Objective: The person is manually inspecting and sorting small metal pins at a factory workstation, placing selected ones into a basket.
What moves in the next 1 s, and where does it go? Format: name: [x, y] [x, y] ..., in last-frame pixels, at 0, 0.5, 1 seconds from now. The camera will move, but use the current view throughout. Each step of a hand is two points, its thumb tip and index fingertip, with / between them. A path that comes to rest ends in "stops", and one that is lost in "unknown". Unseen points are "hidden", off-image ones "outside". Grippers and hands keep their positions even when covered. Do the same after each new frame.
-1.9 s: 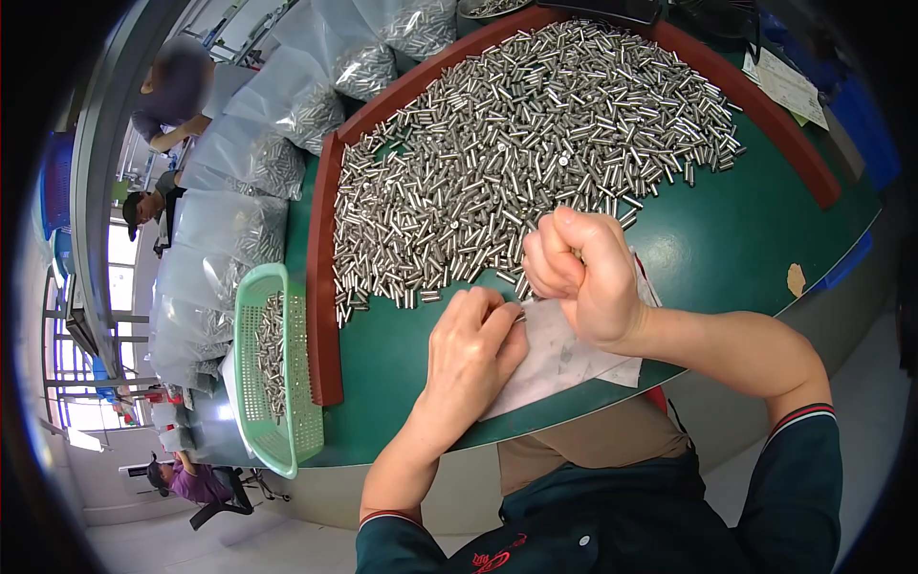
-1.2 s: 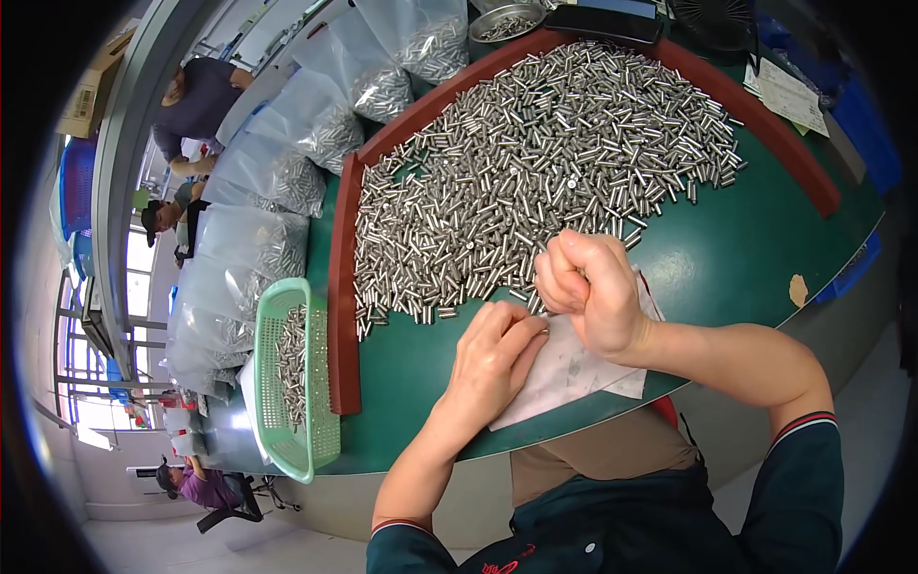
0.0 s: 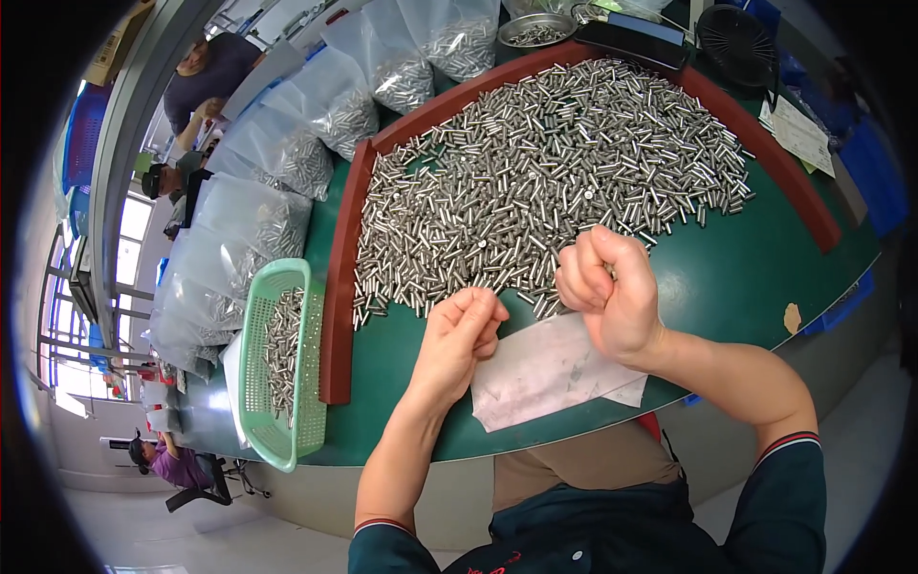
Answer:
left hand: [487, 296]/[496, 316] [506, 309]/[504, 306] [486, 301]/[504, 299]

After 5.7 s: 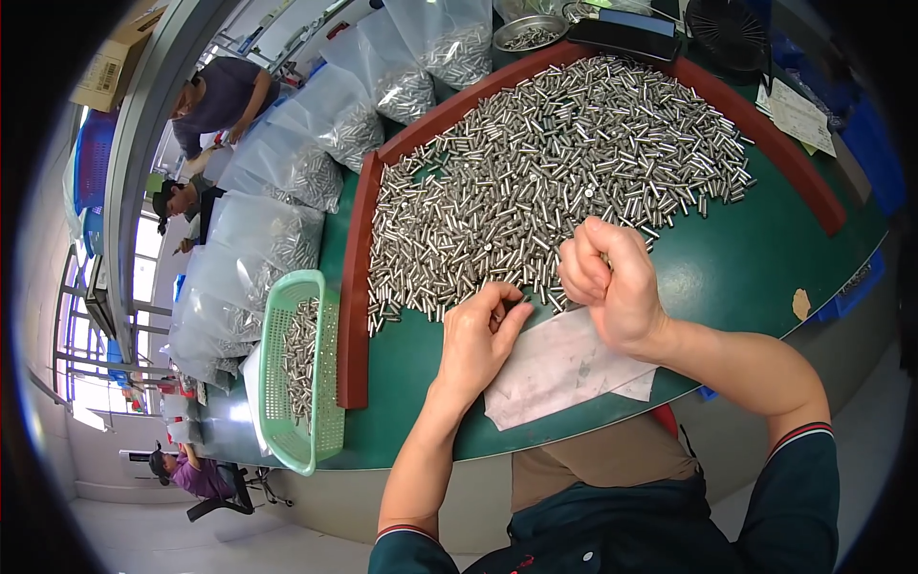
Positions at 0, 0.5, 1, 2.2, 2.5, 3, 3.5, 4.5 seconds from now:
small metal pin: hidden [513, 304] [512, 298] [545, 340] [545, 341] [528, 328] [508, 314] hidden
left hand: [522, 308]/[509, 304] [504, 292]/[503, 299] [506, 302]/[516, 292] [537, 348]/[524, 351] [537, 348]/[524, 350] [537, 345]/[526, 349] [496, 309]/[514, 310] [538, 305]/[534, 303]

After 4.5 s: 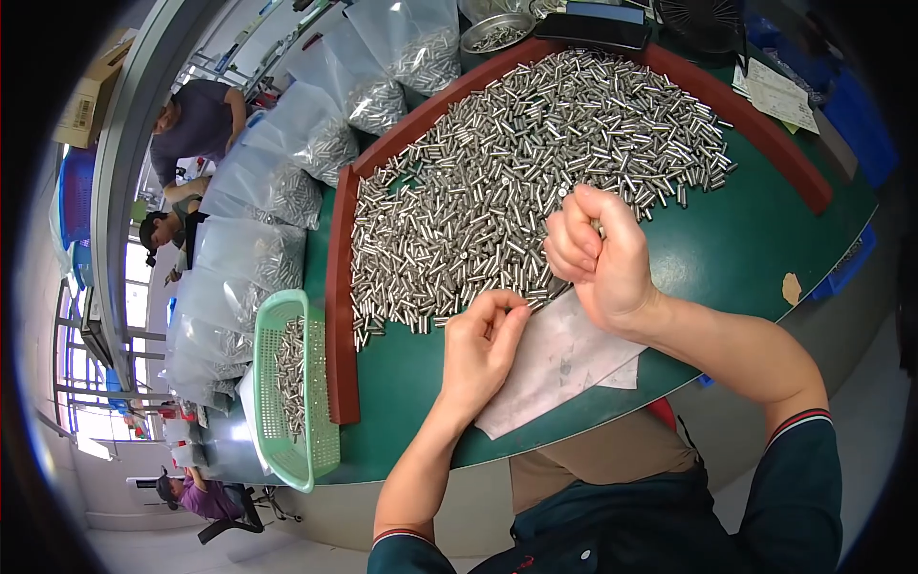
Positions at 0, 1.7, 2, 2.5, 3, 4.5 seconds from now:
dark metal scraper blade: hidden [535, 336] [534, 335] [541, 319] [547, 303] [554, 295]
small metal pin: hidden [529, 343] [529, 342] [514, 335] [495, 326] [493, 314]
left hand: [520, 311]/[515, 309] [523, 351]/[509, 352] [523, 350]/[509, 353] [523, 347]/[510, 350] [480, 324]/[494, 318] [482, 312]/[504, 304]

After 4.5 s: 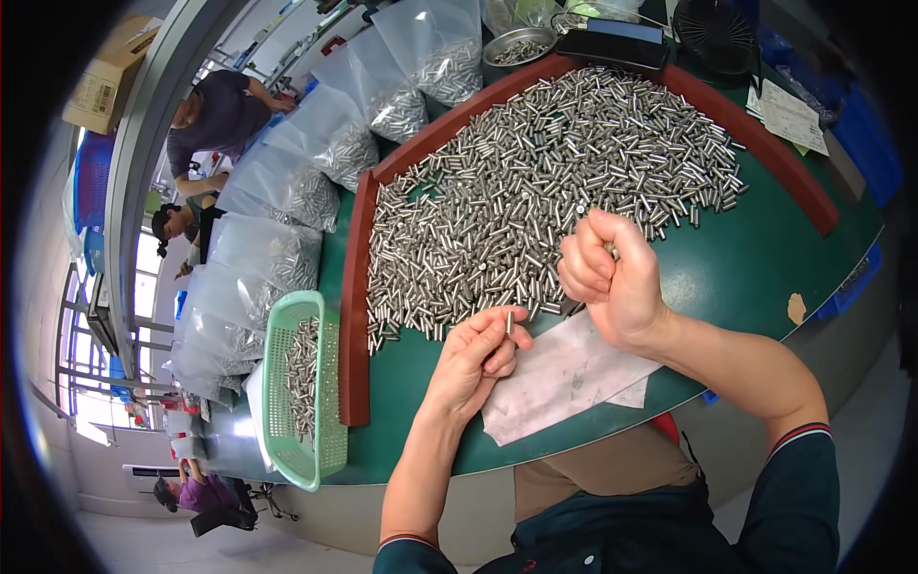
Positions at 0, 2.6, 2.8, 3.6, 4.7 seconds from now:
small metal pin: hidden [511, 331] [486, 343] hidden hidden
left hand: [498, 321]/[520, 314] [501, 322]/[515, 324] [472, 308]/[492, 328] [548, 328]/[548, 314] [502, 316]/[519, 316]

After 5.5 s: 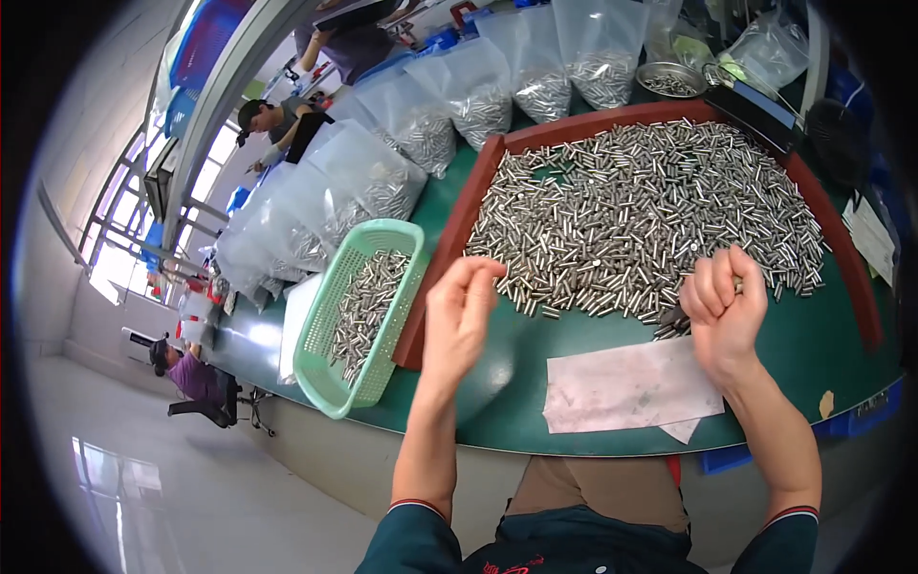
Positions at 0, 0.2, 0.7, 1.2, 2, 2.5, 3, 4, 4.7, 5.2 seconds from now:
stained white cloth: [634, 386] [634, 386] [634, 386] [651, 392] [646, 400] stops
left hand: [482, 269]/[496, 272] [349, 267]/[349, 268] [589, 310]/[589, 305] [644, 371]/[626, 355] [610, 328]/[613, 319] [596, 315]/[592, 312] [597, 310]/[609, 314] [586, 308]/[584, 312] [591, 306]/[601, 304] [593, 306]/[604, 311]
right hand: [730, 246]/[728, 296] [728, 246]/[727, 300] [736, 258]/[725, 303] [731, 264]/[722, 307] [729, 259]/[721, 308] [713, 273]/[708, 321] unknown

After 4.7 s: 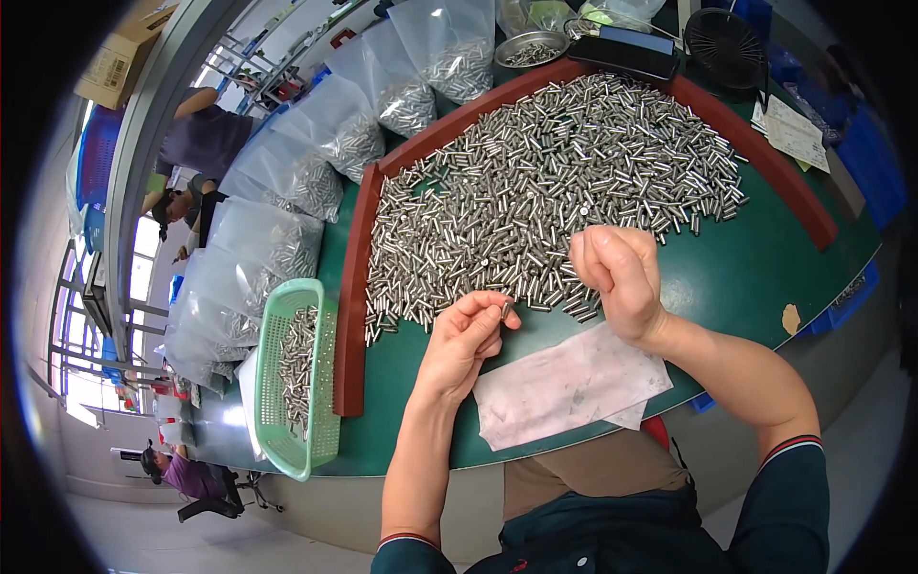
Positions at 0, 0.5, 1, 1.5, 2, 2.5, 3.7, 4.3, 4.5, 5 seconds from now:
small metal pin: hidden hidden hidden hidden [525, 317] [520, 316] [544, 359] stops
left hand: [493, 308]/[503, 302] [493, 307]/[508, 308] [511, 318]/[525, 323] [551, 314]/[522, 318] [516, 317]/[518, 315] [511, 317]/[521, 313] [538, 364]/[523, 364] stops

